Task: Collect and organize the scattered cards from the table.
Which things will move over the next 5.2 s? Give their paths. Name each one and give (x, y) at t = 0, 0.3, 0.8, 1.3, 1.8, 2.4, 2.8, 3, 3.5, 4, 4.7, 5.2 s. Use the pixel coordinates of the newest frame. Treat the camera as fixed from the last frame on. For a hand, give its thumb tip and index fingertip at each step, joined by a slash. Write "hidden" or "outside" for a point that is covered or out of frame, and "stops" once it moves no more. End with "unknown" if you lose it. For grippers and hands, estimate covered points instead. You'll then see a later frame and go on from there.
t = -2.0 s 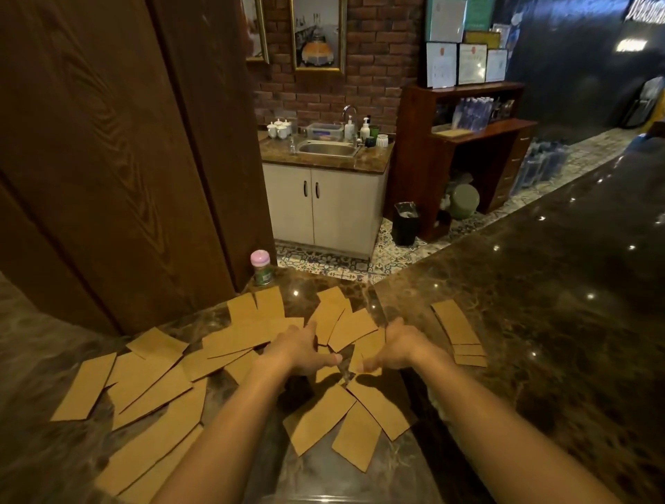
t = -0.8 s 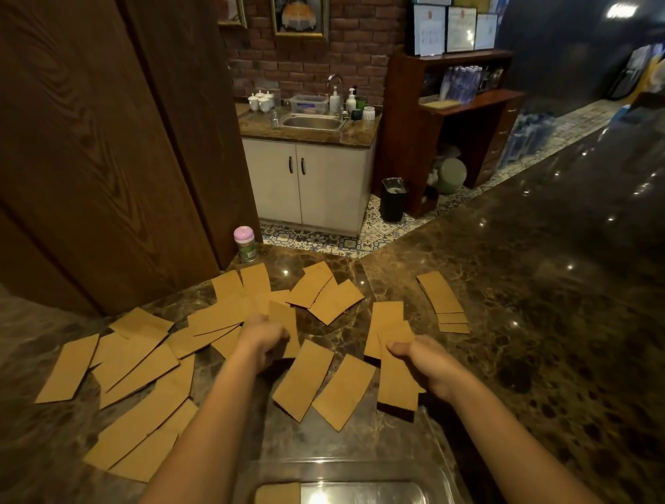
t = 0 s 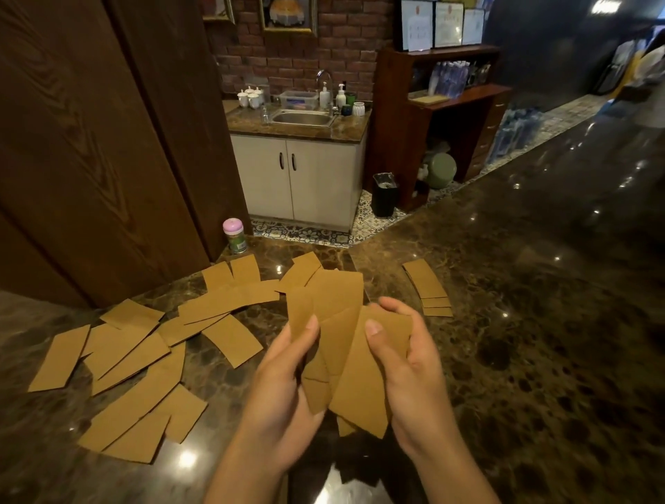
stack of brown cardboard cards: (346, 348) (346, 377) (360, 389) (354, 406) (354, 399) (364, 395) (374, 389) (383, 370) (368, 418) (392, 396) (416, 396) (389, 365)
left hand: (318, 321)/(338, 304) (345, 362)/(335, 332) (347, 374)/(346, 339) (365, 408)/(348, 350) (340, 391)/(337, 348) (350, 385)/(334, 351) (359, 388)/(334, 356) (363, 389)/(349, 365) (334, 372)/(343, 361) (370, 394)/(350, 363) (358, 381)/(374, 376) (352, 388)/(374, 384)
right hand: (371, 321)/(381, 298) (373, 328)/(366, 313) (420, 334)/(399, 338) (421, 386)/(376, 353) (402, 387)/(399, 352) (433, 363)/(416, 329) (412, 342)/(395, 316) (409, 314)/(407, 293) (405, 452)/(392, 440) (426, 372)/(416, 340) (417, 354)/(399, 328) (394, 349)/(386, 329)

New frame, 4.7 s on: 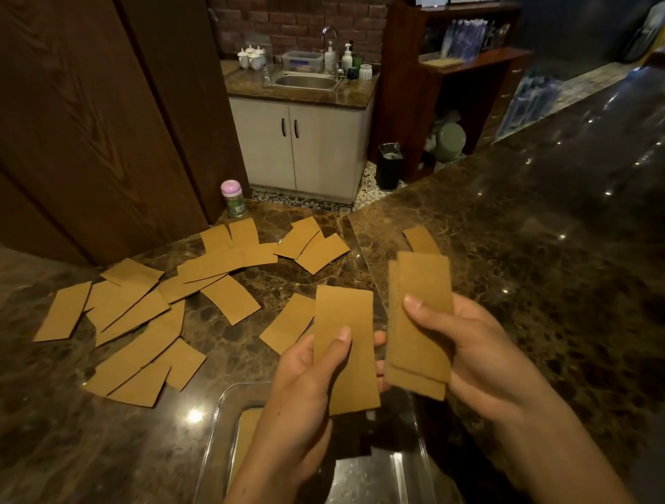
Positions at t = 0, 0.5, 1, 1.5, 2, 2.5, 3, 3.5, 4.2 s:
stack of brown cardboard cards: (400, 330) (376, 287) (347, 337) (344, 342) (338, 329) (337, 349) (331, 362) (324, 366) hidden
left hand: (349, 331)/(365, 328) (342, 335)/(364, 333) (333, 336)/(345, 311) (362, 361)/(359, 336) (289, 296)/(328, 278) (310, 304)/(344, 286) (300, 308)/(341, 286) (300, 307)/(335, 292) (274, 301)/(256, 264)
right hand: (408, 305)/(393, 283) (384, 295)/(377, 274) (413, 367)/(363, 354) (365, 317)/(321, 291) (335, 320)/(322, 285) (332, 446)/(338, 360) (331, 449)/(324, 354) (327, 448)/(324, 349) (319, 299)/(341, 254)

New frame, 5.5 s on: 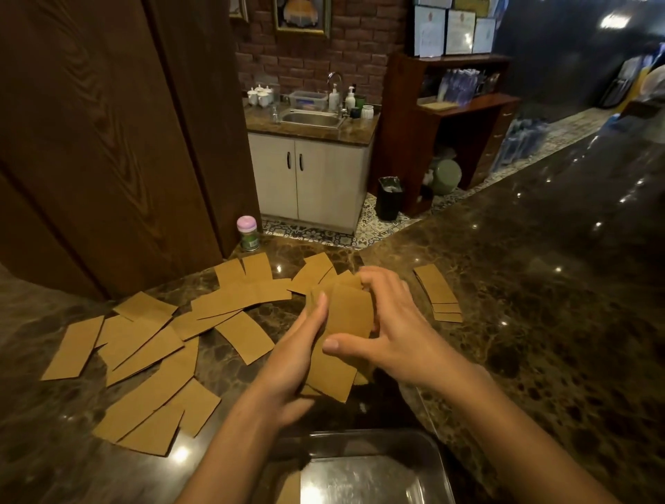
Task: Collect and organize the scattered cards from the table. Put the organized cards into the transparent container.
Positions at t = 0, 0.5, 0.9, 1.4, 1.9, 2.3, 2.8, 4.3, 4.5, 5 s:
stack of brown cardboard cards: (339, 338) (356, 362) (341, 399) outside outside outside outside hidden hidden hidden
bunch of brown cardboard cards: (283, 288) (283, 288) (283, 288) (283, 288) (283, 288) (283, 288) (283, 288) (289, 288) (293, 287) (304, 293)
left hand: (328, 297)/(349, 285) (341, 287)/(365, 274) (350, 314)/(369, 288) (291, 401)/(319, 374) outside/(228, 480) outside/(242, 498) outside/(246, 494) (264, 307)/(249, 270) (272, 301)/(262, 275) (229, 325)/(249, 292)
right hand: (323, 342)/(342, 276) (341, 431)/(350, 352) (337, 455)/(355, 364) outside/(303, 443) outside outside/(267, 487) outside/(265, 500) (324, 280)/(377, 266) (311, 274)/(363, 260) (312, 283)/(329, 278)

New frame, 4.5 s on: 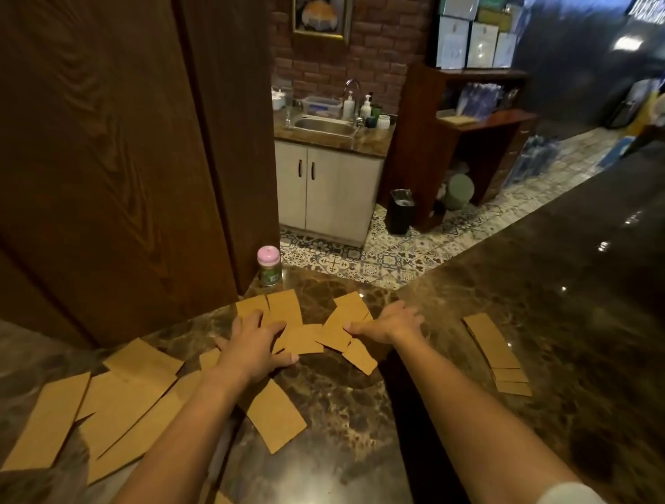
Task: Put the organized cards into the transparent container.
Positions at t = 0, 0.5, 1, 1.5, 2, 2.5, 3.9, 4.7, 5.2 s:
bunch of brown cardboard cards: (322, 338) (336, 347) (360, 367) (370, 389) (404, 458) (425, 482) outside outside outside
left hand: (298, 358)/(284, 320) (245, 387)/(270, 345) (286, 378)/(298, 337) (343, 372)/(341, 347) (375, 381)/(434, 385) (440, 467)/(419, 394) outside/(472, 462) outside/(449, 447) outside/(482, 476)
right hand: (344, 323)/(403, 305) (346, 336)/(365, 328) (378, 358)/(379, 352) (412, 366)/(410, 350) (412, 403)/(415, 341) (466, 371)/(473, 319) outside/(528, 365) outside/(520, 495) (578, 473)/(575, 447)

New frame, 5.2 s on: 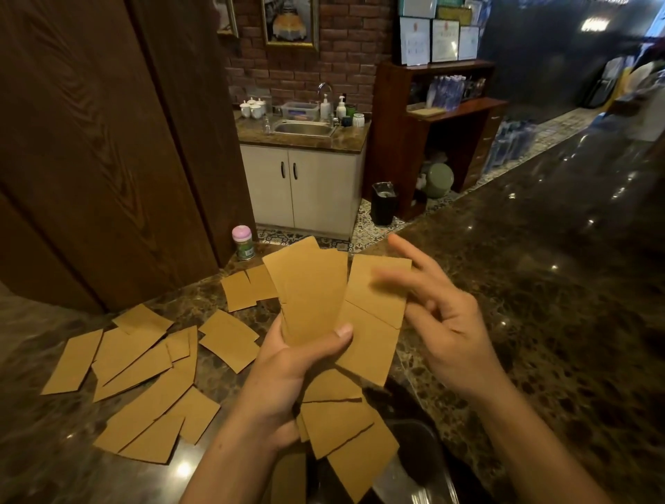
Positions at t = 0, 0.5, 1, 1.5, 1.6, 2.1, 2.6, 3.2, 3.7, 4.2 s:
bunch of brown cardboard cards: (332, 343) (337, 342) (333, 347) (341, 339) (339, 343) (327, 327) (334, 323) (346, 332) (344, 356) (352, 346)
left hand: (354, 341)/(336, 305) (339, 327)/(332, 304) (334, 325)/(327, 307) (345, 354)/(324, 315) (351, 363)/(330, 317) (325, 316)/(314, 290) (332, 323)/(321, 293) (335, 306)/(351, 318) (349, 338)/(346, 320) (351, 337)/(335, 315)
right hand: (393, 299)/(372, 271) (368, 307)/(363, 286) (360, 321)/(356, 305) (379, 300)/(380, 287) (377, 296)/(378, 282) (364, 323)/(362, 308) (386, 287)/(383, 270) (384, 292)/(380, 272) (391, 362)/(361, 339) (393, 317)/(384, 297)

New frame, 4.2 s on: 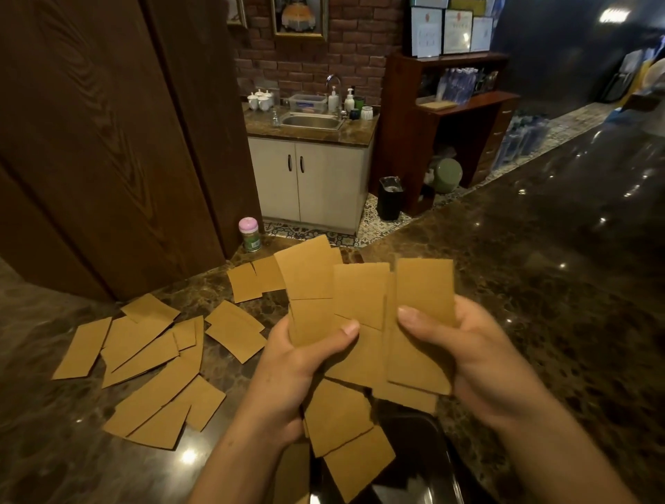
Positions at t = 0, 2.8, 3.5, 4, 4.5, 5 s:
bunch of brown cardboard cards: (359, 338) (380, 314) (374, 309) (379, 307) (367, 319) (387, 307)
left hand: (358, 330)/(341, 307) (389, 301)/(389, 303) (349, 306)/(357, 292) (343, 318)/(338, 294) (354, 320)/(338, 294) (349, 339)/(341, 311)
right hand: (401, 310)/(392, 289) (389, 293)/(381, 273) (402, 290)/(396, 268) (421, 279)/(413, 259) (390, 303)/(375, 285) (434, 267)/(416, 254)

